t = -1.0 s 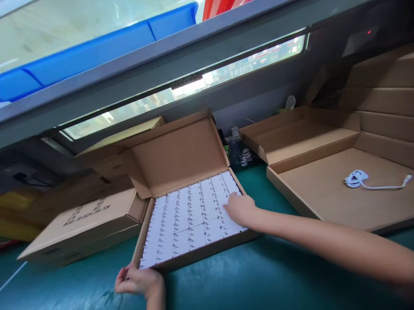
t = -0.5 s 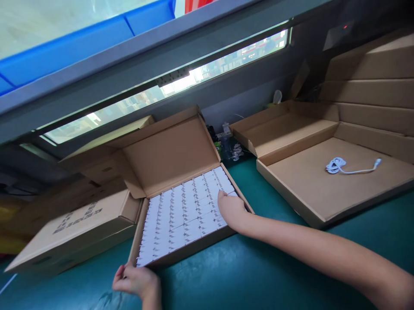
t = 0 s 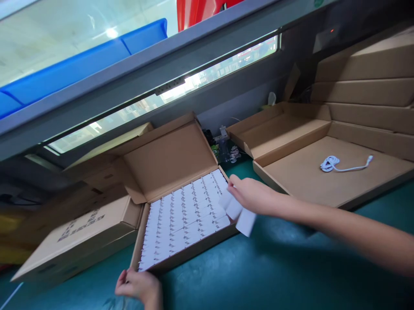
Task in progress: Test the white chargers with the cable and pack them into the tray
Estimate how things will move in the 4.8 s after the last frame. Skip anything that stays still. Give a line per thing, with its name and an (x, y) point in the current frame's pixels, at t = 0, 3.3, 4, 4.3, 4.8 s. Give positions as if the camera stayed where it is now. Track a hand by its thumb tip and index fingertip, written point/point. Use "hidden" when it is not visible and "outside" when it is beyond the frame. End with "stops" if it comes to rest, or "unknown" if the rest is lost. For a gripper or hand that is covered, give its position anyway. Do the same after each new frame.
white coiled USB cable: (331, 164) (242, 253) (216, 278) (214, 273) (215, 267)
bunch of white chargers: (237, 213) (276, 248) stops
left hand: (132, 267)/(124, 276) (253, 249)/(254, 246) (254, 246)/(259, 243) (254, 245)/(259, 246) (257, 240)/(261, 244)
right hand: (232, 190)/(232, 191) (292, 270)/(249, 223) (296, 268)/(254, 231) stops

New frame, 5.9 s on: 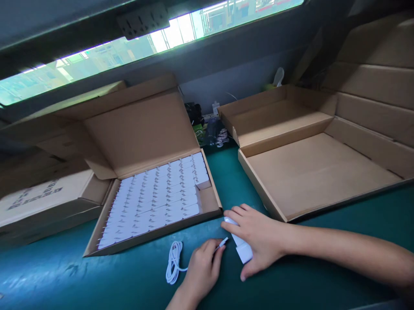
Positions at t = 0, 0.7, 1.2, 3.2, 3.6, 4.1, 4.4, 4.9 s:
white coiled USB cable: (174, 262) (179, 262) (183, 257) hidden (173, 243) (172, 247) stops
bunch of white chargers: (240, 244) (241, 243) (241, 242) (237, 243) (241, 240) (241, 237) (250, 243) (296, 189)
left hand: (221, 248)/(226, 245) (227, 249)/(232, 247) (229, 242)/(233, 246) unknown
right hand: (244, 280)/(225, 229) (254, 260)/(228, 235) (252, 259)/(235, 235) (247, 266)/(233, 238) (259, 281)/(229, 220) (255, 259)/(236, 210) (268, 272)/(249, 214) (311, 191)/(291, 169)

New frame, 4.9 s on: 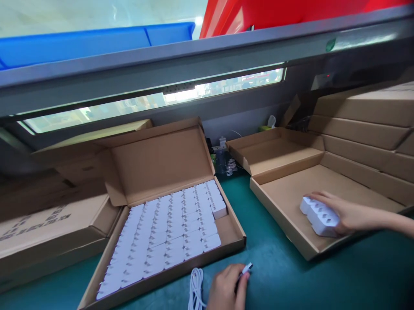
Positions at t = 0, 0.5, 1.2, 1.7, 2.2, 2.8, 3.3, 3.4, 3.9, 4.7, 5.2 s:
white coiled USB cable: (196, 288) (197, 290) (196, 294) (196, 293) (197, 294) (196, 298) (196, 296) (196, 297) (197, 298) (196, 297) (198, 291)
bunch of white chargers: (319, 215) (300, 225) stops
bunch of white chargers: (210, 231) (210, 231) (210, 231) (208, 238) (208, 239) (222, 240) (224, 241) (225, 242) (226, 240) (222, 236) (276, 280)
left hand: (246, 277)/(250, 273) (247, 278)/(251, 274) (247, 279)/(252, 277) (246, 279)/(251, 278) (246, 278)/(250, 277) (247, 279)/(251, 278) (247, 279)/(251, 278) (247, 279)/(251, 278) (247, 280)/(250, 280) (246, 278)/(250, 278) (238, 261)/(241, 256)
right hand: (334, 217)/(308, 195) (297, 237)/(285, 210) (241, 250)/(225, 229) (209, 249)/(204, 243) (211, 253)/(204, 249) (235, 240)/(209, 250) (232, 243)/(213, 252) (231, 242)/(214, 253) (228, 236)/(217, 247) (228, 235)/(213, 243) (298, 297)/(276, 299)

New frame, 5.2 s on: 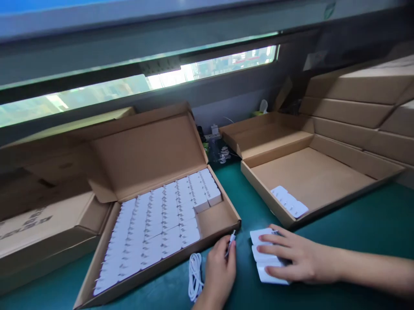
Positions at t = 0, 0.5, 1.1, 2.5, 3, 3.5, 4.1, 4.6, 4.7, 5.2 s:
white coiled USB cable: (195, 276) (198, 270) (200, 269) (209, 281) (211, 275) (215, 299) (218, 295) (195, 287) (192, 282) (195, 267)
bunch of white chargers: (268, 257) (282, 254) (271, 260) (272, 265) (273, 263) (272, 265) (274, 264) (272, 264) (272, 263) (275, 256)
left hand: (233, 244)/(236, 239) (239, 247)/(241, 241) (248, 256)/(254, 253) (259, 271)/(263, 265) (254, 277)/(261, 272) (271, 294)/(276, 289) (272, 286)/(278, 283) (235, 282)/(238, 271) (228, 261)/(228, 254) (234, 243)/(236, 238)
right hand: (289, 269)/(269, 273) (295, 288)/(266, 231) (294, 280)/(249, 241) (288, 279)/(250, 242) (287, 277)/(252, 239) (288, 279)/(252, 239) (286, 277)/(252, 240) (287, 279)/(251, 240) (288, 279)/(251, 240) (308, 289)/(264, 222)

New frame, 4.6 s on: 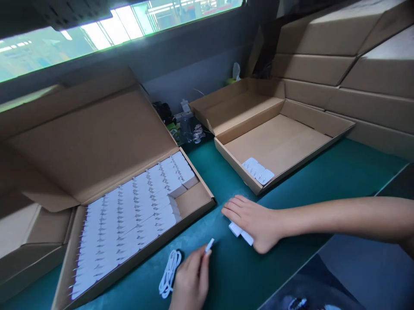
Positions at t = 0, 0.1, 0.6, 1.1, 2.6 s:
white coiled USB cable: (170, 273) (167, 269) (171, 254) stops
bunch of white chargers: (241, 232) (241, 232) (242, 226) (235, 226) (245, 167)
single white charger: hidden hidden (231, 211) (220, 209) (222, 209)
left hand: (209, 256)/(212, 246) (202, 241)/(202, 234) (207, 223)/(210, 218) (211, 225)/(213, 219) (212, 224)/(214, 219)
right hand: (254, 241)/(224, 216) (254, 240)/(223, 216) (269, 244)/(233, 199) (250, 239)/(224, 213) (234, 175)/(230, 170)

